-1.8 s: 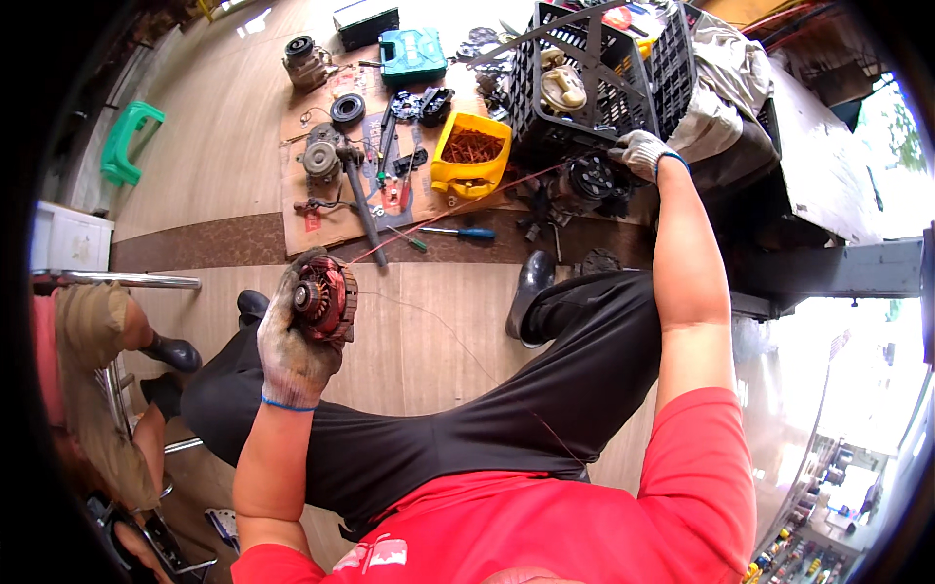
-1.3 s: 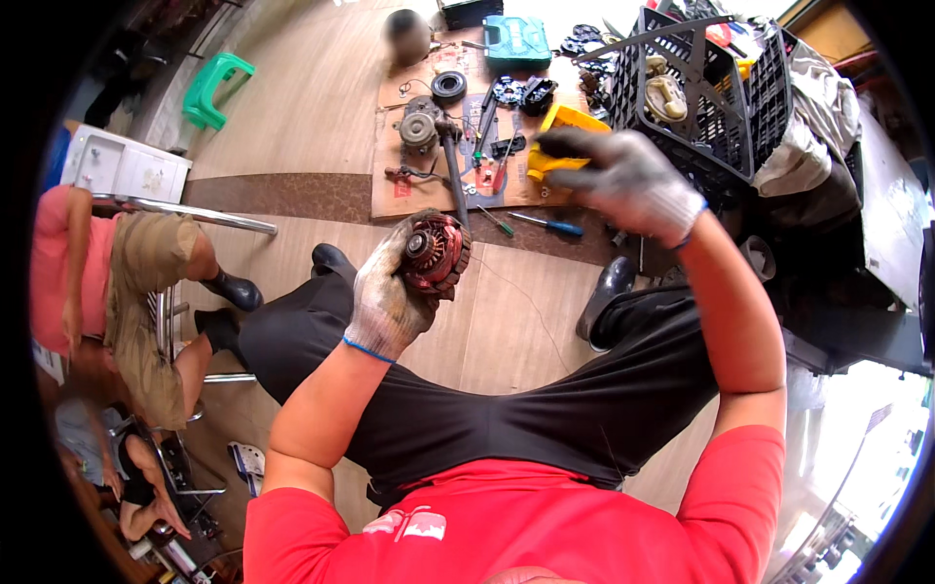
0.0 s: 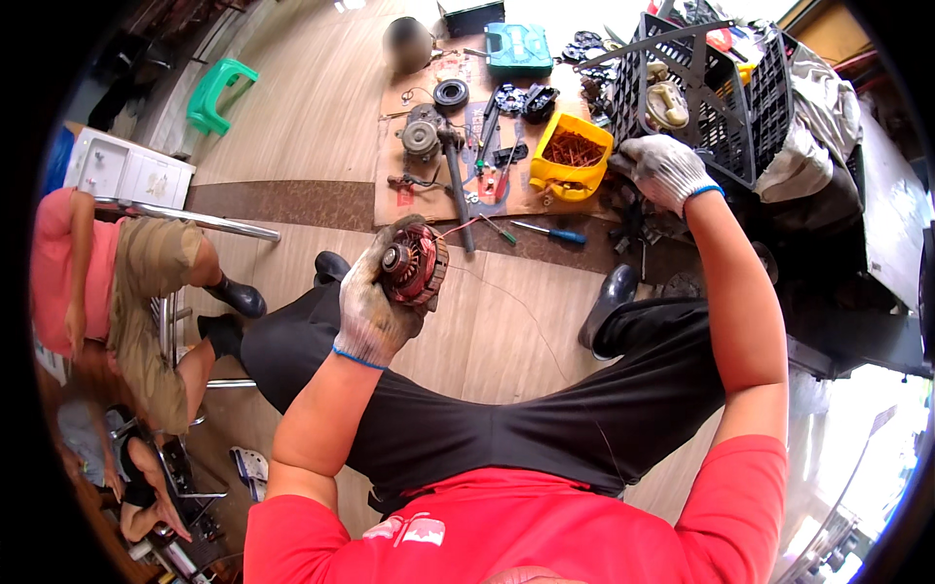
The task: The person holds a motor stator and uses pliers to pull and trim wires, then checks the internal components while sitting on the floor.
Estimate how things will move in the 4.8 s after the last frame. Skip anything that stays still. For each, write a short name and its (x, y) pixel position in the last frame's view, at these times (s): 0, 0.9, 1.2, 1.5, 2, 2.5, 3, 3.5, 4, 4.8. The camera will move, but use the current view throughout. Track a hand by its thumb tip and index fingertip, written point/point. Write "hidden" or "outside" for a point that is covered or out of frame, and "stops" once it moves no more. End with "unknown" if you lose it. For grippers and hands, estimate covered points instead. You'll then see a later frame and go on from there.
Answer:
red copper-wound motor armature: (415, 264) (446, 272) (441, 275) (434, 272) (378, 279) (375, 256) (390, 256) (452, 264) (451, 265) (447, 250)
thin copper wire strand: (489, 216) (530, 326) (505, 308) (468, 239) (625, 189) (614, 324) (563, 354) (635, 230) (579, 237) (480, 251)
left hand: (383, 228)/(415, 219) (410, 241)/(443, 234) (407, 242)/(436, 236) (401, 242)/(433, 234) (353, 253)/(395, 247) (362, 232)/(400, 239) (370, 236)/(402, 226) (422, 236)/(456, 233) (413, 246)/(437, 233) (408, 236)/(427, 219)
right hand: (610, 163)/(628, 165) (479, 272)/(468, 264) (488, 253)/(489, 237) (488, 246)/(486, 242) (729, 200)/(724, 186) (796, 371)/(803, 367) (767, 450)/(775, 446) (846, 327)/(866, 297) (693, 288)/(695, 218) (522, 261)/(518, 256)

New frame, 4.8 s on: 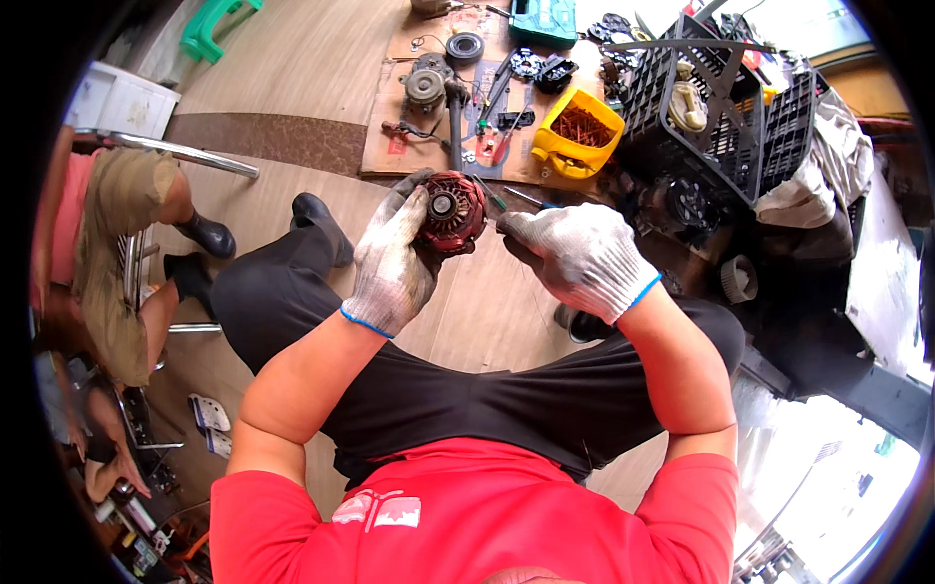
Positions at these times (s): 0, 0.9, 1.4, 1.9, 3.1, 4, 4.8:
red copper-wound motor armature: (451, 212) (423, 210) (379, 181) (369, 178) (443, 212) (434, 204) (409, 197)
thin copper wire strand: (489, 219) (550, 202) (614, 262) (564, 306) (484, 192) hidden (610, 310)
left hand: (412, 191)/(434, 175) (393, 183)/(422, 182) (357, 158)/(388, 148) (357, 156)/(381, 154) (403, 191)/(422, 171) (392, 178)/(424, 168) (385, 175)/(418, 174)
right hand: (533, 237)/(529, 231) (650, 219)/(644, 190) (778, 381)/(787, 359) (735, 453)/(739, 450) (520, 231)/(518, 227) (683, 304)/(672, 280) (770, 452)/(779, 447)

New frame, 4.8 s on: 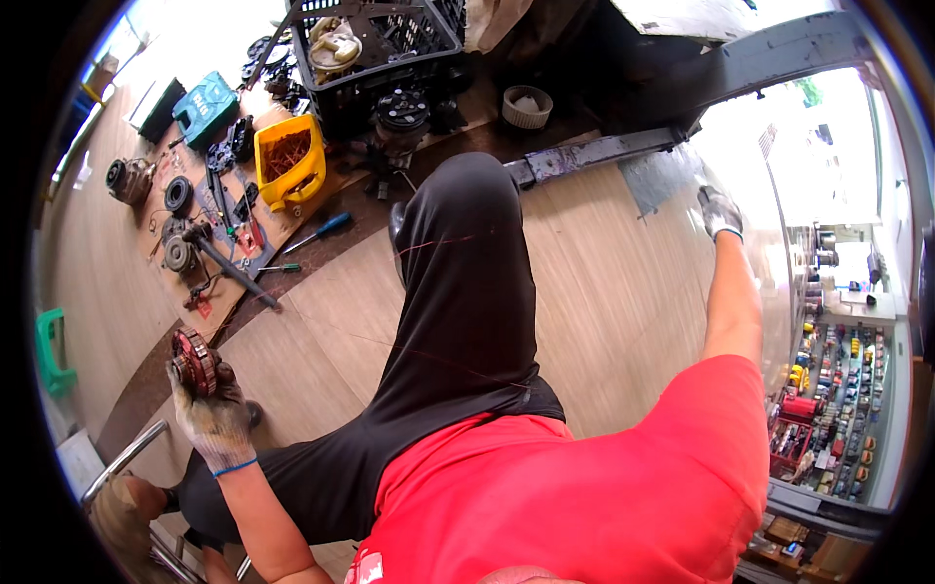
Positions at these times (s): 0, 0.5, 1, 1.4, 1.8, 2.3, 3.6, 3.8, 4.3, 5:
red copper-wound motor armature: (193, 362) (215, 354) (221, 362) (209, 368) (190, 376) (211, 363) (232, 361) (221, 356) (209, 373) (201, 357)
thin copper wire strand: (446, 241) (303, 314) (231, 326) (277, 255) (365, 215) (451, 342) (208, 306) (214, 330) (228, 294) (257, 185)
left hand: (170, 367)/(181, 345) (178, 361)/(194, 331) (184, 366)/(195, 335) (175, 371)/(186, 341) (163, 377)/(177, 359) (172, 372)/(186, 347) (196, 360)/(201, 335) (190, 364)/(196, 340) (178, 366)/(186, 343) (177, 369)/(183, 344)
right hand: (696, 196)/(701, 185) (547, 121)/(533, 96) (249, 318)/(238, 306) (384, 168)/(362, 159) (625, 154)/(619, 144) (642, 181)/(650, 176) (230, 303)/(228, 288) (242, 315)/(233, 303) (252, 217)/(246, 207) (289, 166)/(285, 151)

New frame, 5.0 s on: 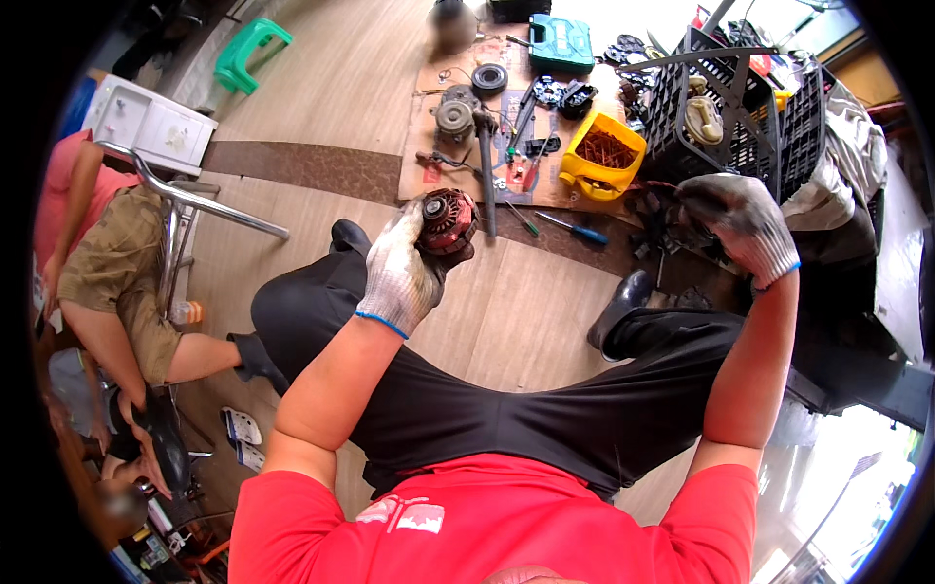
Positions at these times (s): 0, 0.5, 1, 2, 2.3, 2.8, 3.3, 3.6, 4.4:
red copper-wound motor armature: (446, 222) (480, 239) (446, 220) (424, 203) (426, 216) (454, 234) (473, 242) (463, 242) (475, 256)
thin copper wire strand: (643, 184) (571, 204) (500, 227) (651, 290) (655, 275) (628, 271) (581, 264) (525, 258) (528, 222)
left hand: (414, 204)/(439, 195) (448, 217)/(463, 206) (410, 203)/(435, 193) (398, 190)/(428, 178) (407, 195)/(439, 180) (429, 210)/(464, 201) (437, 221)/(469, 209) (428, 220)/(464, 208) (448, 222)/(476, 211)
right hand: (684, 207)/(681, 188) (534, 243)/(517, 197) (547, 244)/(547, 243) (823, 446)/(824, 438) (769, 481)/(770, 487) (856, 292)/(870, 275) (518, 261)/(513, 212) (520, 280)/(521, 217) (547, 234)/(550, 217)

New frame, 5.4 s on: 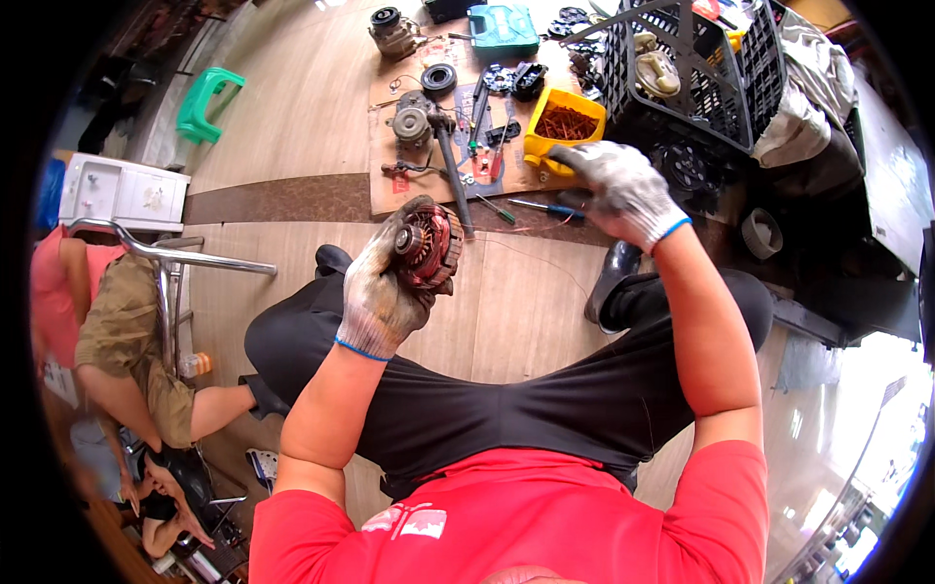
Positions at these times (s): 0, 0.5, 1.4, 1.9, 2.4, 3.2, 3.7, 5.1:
red copper-wound motor armature: (427, 247) (425, 261) (426, 252) (404, 225) (385, 237) (455, 249) (445, 262) (457, 283)
thin copper wire strand: (526, 229) (522, 273) (554, 189) (515, 235) (622, 215) (643, 400) (620, 380) (565, 237)
left hand: (390, 226)/(418, 203) (390, 227)/(430, 209) (396, 223)/(413, 210) (373, 214)/(398, 203) (355, 213)/(383, 202) (397, 225)/(435, 222) (404, 233)/(441, 217) (426, 243)/(456, 231)
right hand: (567, 195)/(559, 154) (523, 206)/(496, 186) (603, 100)/(619, 95) (615, 233)/(630, 220) (812, 246)/(819, 246) (799, 398)/(807, 387) (599, 307)/(614, 215) (635, 222)/(635, 208)

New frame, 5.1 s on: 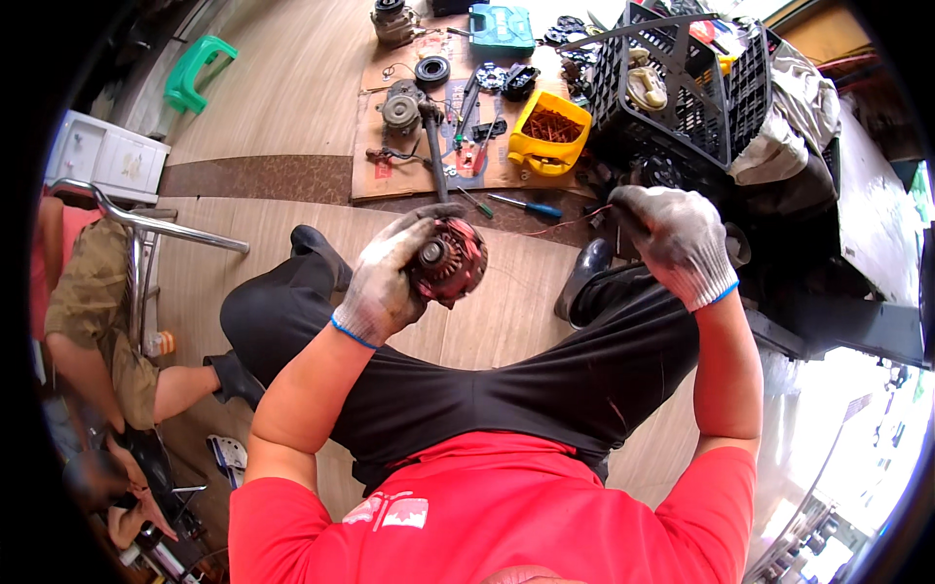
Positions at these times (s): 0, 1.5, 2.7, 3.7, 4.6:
thin copper wire strand: (555, 226) (585, 352) (515, 292) (526, 291) (522, 275)
right hand: (622, 217)/(623, 205) (791, 381)/(800, 373) (522, 235)/(513, 222) (509, 261)/(508, 243) (579, 194)/(583, 181)

